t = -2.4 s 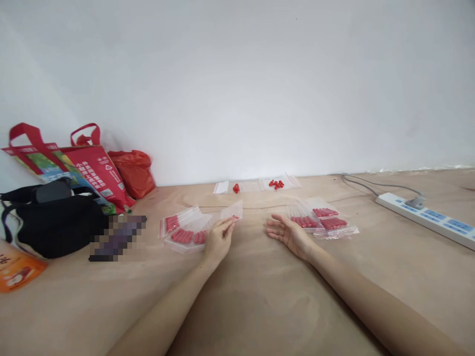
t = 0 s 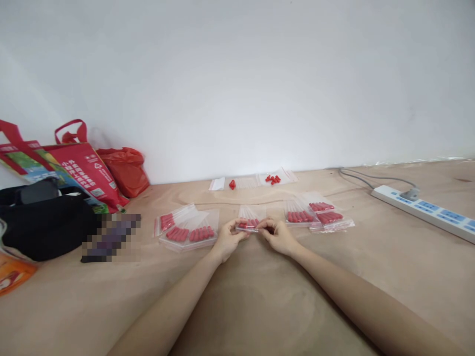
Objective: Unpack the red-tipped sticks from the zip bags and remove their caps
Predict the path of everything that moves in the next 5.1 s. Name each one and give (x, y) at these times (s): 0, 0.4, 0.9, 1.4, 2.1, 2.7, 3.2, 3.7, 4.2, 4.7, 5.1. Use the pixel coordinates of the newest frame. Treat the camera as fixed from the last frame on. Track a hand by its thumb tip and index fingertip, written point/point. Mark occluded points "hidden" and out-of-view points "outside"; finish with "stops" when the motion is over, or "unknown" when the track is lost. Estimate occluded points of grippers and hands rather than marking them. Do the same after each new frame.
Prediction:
clear zip bag: (250, 219) (250, 218) (251, 219) (251, 218) (254, 219) (252, 226) (255, 232) stops
bunch of red-tipped sticks: (248, 224) (248, 224) (249, 225) (249, 223) (250, 225) (255, 231) (259, 233) (257, 230) (260, 231) (266, 225) (268, 229)
left hand: (251, 235)/(248, 224) (255, 235)/(249, 226) (253, 234)/(249, 225) (255, 230)/(241, 214) (255, 236)/(244, 216) (246, 230)/(244, 218) (253, 242)/(255, 225) (252, 238)/(253, 222) (252, 240)/(252, 223) (249, 238)/(249, 225) (249, 237)/(248, 226)
right hand: (260, 230)/(255, 232) (256, 235)/(257, 236) (257, 234)/(252, 233) (257, 230)/(252, 231) (260, 228)/(258, 232) (271, 230)/(264, 233) (266, 227)/(269, 229) (261, 241)/(257, 230) (262, 243)/(263, 233) (270, 233)/(270, 223) (265, 239)/(266, 233)

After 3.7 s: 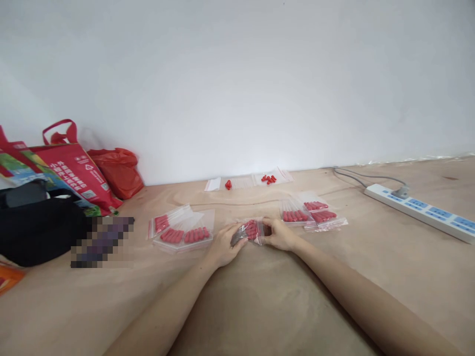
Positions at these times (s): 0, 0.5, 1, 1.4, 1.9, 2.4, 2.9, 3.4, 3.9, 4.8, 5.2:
bunch of red-tipped sticks: (252, 230) (255, 232) (261, 226) (262, 229) (266, 225) (271, 221) (287, 200) (271, 223) (274, 218) (266, 224) (266, 224)
red-tipped stick: hidden hidden hidden hidden hidden hidden (246, 221) (248, 224) (248, 225) (252, 229) (281, 203)
left hand: (247, 239)/(248, 223) (247, 240)/(247, 224) (245, 238)/(244, 226) (244, 238)/(244, 227) (244, 238)/(244, 226) (242, 236)/(243, 225) (239, 234)/(238, 225) (240, 234)/(238, 226) (240, 235)/(239, 226) (240, 235)/(243, 227) (240, 235)/(237, 226)
right hand: (256, 241)/(252, 231) (257, 244)/(258, 234) (265, 233)/(265, 223) (261, 239)/(261, 233) (260, 237)/(261, 226) (262, 226)/(266, 220) (281, 203)/(283, 200) (262, 228)/(264, 219) (270, 221)/(269, 215) (257, 230)/(260, 230) (281, 205)/(283, 205)

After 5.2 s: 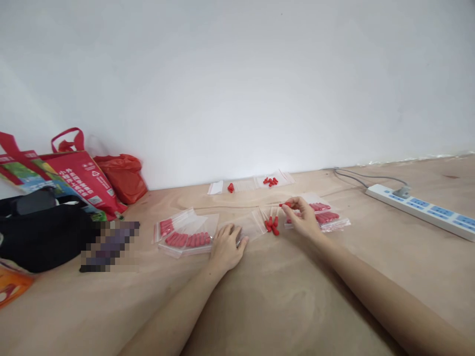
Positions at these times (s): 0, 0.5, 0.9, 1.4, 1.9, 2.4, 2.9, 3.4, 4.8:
clear zip bag: (249, 225) (245, 225) (239, 232) (227, 226) (186, 220) stops
clear zip bag: (201, 232) (201, 232) (201, 232) (201, 232) (201, 232) (202, 234) (223, 233) (232, 230) (236, 225)
red-tipped stick: (284, 205) (268, 225) (265, 223) (255, 227) (255, 219) stops
bunch of red-tipped sticks: (199, 239) (199, 239) (199, 239) (199, 239) (199, 239) (200, 241) (226, 242) (233, 238) (241, 233)
left hand: (245, 237)/(242, 228) (239, 231)/(234, 231) (229, 233)/(228, 229) (220, 225)/(219, 216) (180, 222)/(179, 216) (195, 257)/(209, 242) (220, 249)/(230, 246) (229, 243)/(233, 233) (243, 236)/(245, 239)
right hand: (284, 206)/(286, 207) (274, 226)/(278, 222) (270, 221)/(269, 221) (270, 226)/(273, 223) (271, 227)/(270, 227) (283, 217)/(284, 215) (283, 221)/(275, 218) (297, 218)/(289, 216) (250, 235)/(246, 237)

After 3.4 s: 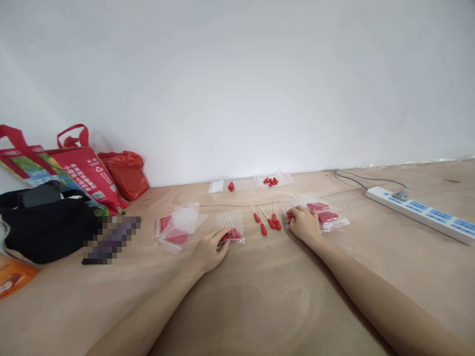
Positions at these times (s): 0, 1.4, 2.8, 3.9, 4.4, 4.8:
clear zip bag: (231, 226) (234, 222) (238, 240) stops
small bunch of red-tipped sticks: hidden hidden (246, 237) (254, 232) (272, 227) (285, 202)
bunch of red-tipped sticks: (231, 234) (240, 230) (241, 247) stops
left hand: (228, 240)/(232, 231) (242, 234)/(243, 237) (235, 241)/(240, 226) (234, 251)/(238, 236) (234, 250)/(238, 235) (232, 244)/(240, 235)
right hand: (296, 217)/(288, 216) (248, 233)/(244, 235) (257, 240)/(257, 244) (254, 237)/(252, 235) (274, 226)/(272, 224) (287, 202)/(287, 197)

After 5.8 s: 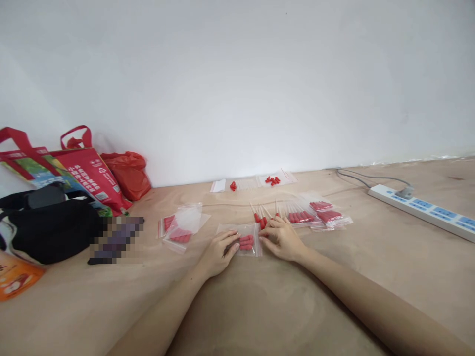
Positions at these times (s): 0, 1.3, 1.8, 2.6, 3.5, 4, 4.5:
clear zip bag: (240, 240) (240, 241) (239, 241) (240, 242) (237, 241) (230, 240) (229, 241)
bunch of red-tipped sticks: (246, 243) (254, 245) (258, 244) (259, 246) (279, 212) (278, 220) (278, 219)
left hand: (238, 244)/(243, 236) (241, 252)/(245, 239) (241, 253)/(245, 240) (238, 252)/(243, 238) (250, 259)/(256, 242) (242, 250)/(247, 241) (240, 251)/(248, 239)
right hand: (262, 238)/(259, 237) (254, 253)/(252, 245) (257, 252)/(255, 248) (258, 253)/(255, 246) (274, 212)/(272, 212) (272, 219)/(271, 217) (279, 214)/(280, 218)

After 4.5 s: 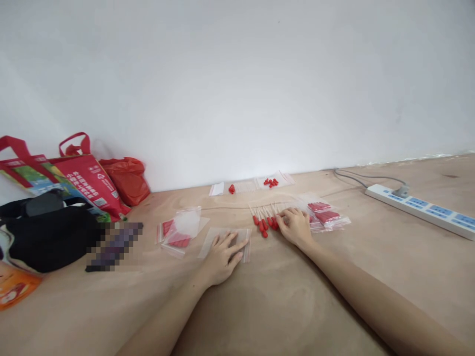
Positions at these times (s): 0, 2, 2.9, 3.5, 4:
clear zip bag: (226, 244) (225, 227) stops
clear zip bag: (171, 228) (186, 223) (194, 223) (205, 222) (245, 245)
left hand: (239, 254)/(247, 242) (178, 228)/(175, 226) (196, 222)/(189, 218) (199, 216)/(203, 213) (250, 272)/(253, 250)
right hand: (277, 217)/(278, 220) (252, 259)/(251, 253) (253, 258)/(251, 254) (253, 257)/(252, 253) (255, 252)/(253, 253)

